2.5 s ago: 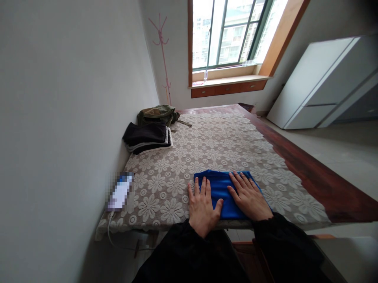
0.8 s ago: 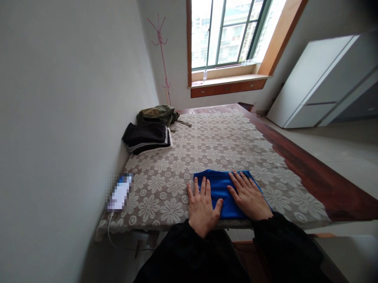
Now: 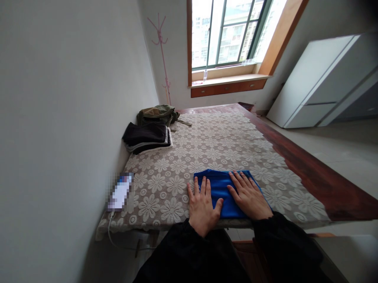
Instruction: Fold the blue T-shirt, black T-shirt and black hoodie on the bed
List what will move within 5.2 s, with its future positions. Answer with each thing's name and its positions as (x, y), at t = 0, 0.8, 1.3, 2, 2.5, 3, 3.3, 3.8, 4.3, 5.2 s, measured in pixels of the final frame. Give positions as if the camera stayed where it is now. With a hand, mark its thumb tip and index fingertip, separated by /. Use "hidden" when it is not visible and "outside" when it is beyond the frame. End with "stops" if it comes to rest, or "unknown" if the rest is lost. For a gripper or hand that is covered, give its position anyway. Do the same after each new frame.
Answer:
blue T-shirt: (225, 194) (225, 194) (225, 194) (231, 194) (231, 194) (231, 194) (231, 194) (231, 194) (231, 194) (217, 218)

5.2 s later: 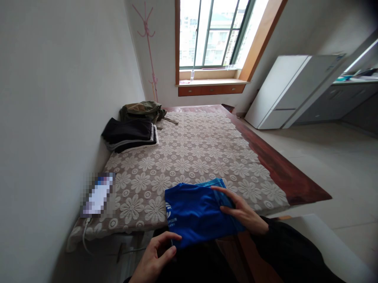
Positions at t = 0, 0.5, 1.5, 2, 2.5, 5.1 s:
blue T-shirt: (201, 212) (205, 209) (244, 147) (243, 147) (243, 146) (249, 146)
left hand: (177, 247)/(180, 239) (171, 237)/(181, 236) unknown
right hand: (219, 207)/(214, 191) (227, 206)/(210, 192) (257, 141)/(251, 139) (257, 142)/(252, 134) (240, 147)/(237, 143) unknown

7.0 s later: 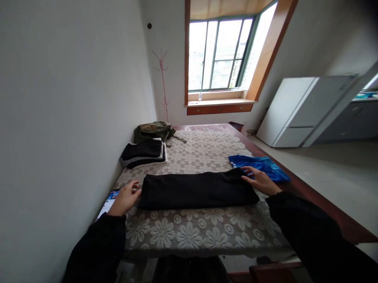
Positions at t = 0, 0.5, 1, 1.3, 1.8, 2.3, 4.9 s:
black printed T-shirt: (198, 190) (199, 189) (198, 189) (201, 190) (203, 219) (199, 214) (203, 240)
left hand: (142, 188)/(141, 182) (149, 176)/(149, 174) (148, 173)/(148, 172) (137, 185)/(135, 183) (123, 236)/(129, 240) (149, 190)/(150, 185) outside
right hand: (241, 176)/(239, 170) (235, 174)/(236, 172) (243, 172)/(241, 171) (265, 186)/(263, 183) (276, 223)/(272, 227) (245, 189)/(244, 183) (289, 277)/(277, 264)

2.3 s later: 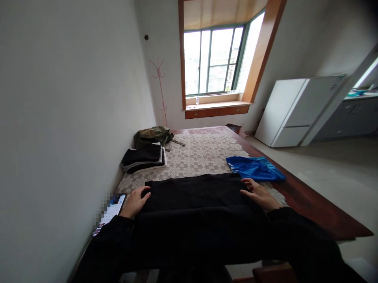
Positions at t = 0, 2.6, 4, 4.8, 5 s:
black printed T-shirt: (198, 216) (203, 242) (200, 230) (199, 236) (199, 238)
left hand: (149, 194)/(150, 190) outside (150, 180)/(149, 182) (153, 185)/(153, 185) (153, 184)/(153, 186)
right hand: (242, 189)/(241, 184) (287, 275)/(275, 264) (230, 175)/(232, 176) (226, 179)/(231, 183) (227, 178)/(232, 184)

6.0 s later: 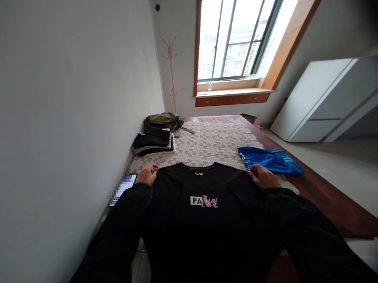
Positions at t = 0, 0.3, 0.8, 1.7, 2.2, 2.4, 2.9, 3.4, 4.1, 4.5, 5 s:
left hand: (156, 170)/(157, 169) (156, 170)/(159, 170) (155, 170)/(160, 170) (240, 239)/(246, 228) (265, 232)/(262, 229) (262, 230)/(260, 230) (268, 233)/(271, 233) (272, 239)/(265, 241) (270, 260)/(262, 246) (135, 186)/(121, 172) (132, 184)/(120, 179)
right hand: (249, 171)/(250, 170) (242, 176)/(242, 177) (244, 176)/(244, 178) (237, 175)/(239, 178) stops

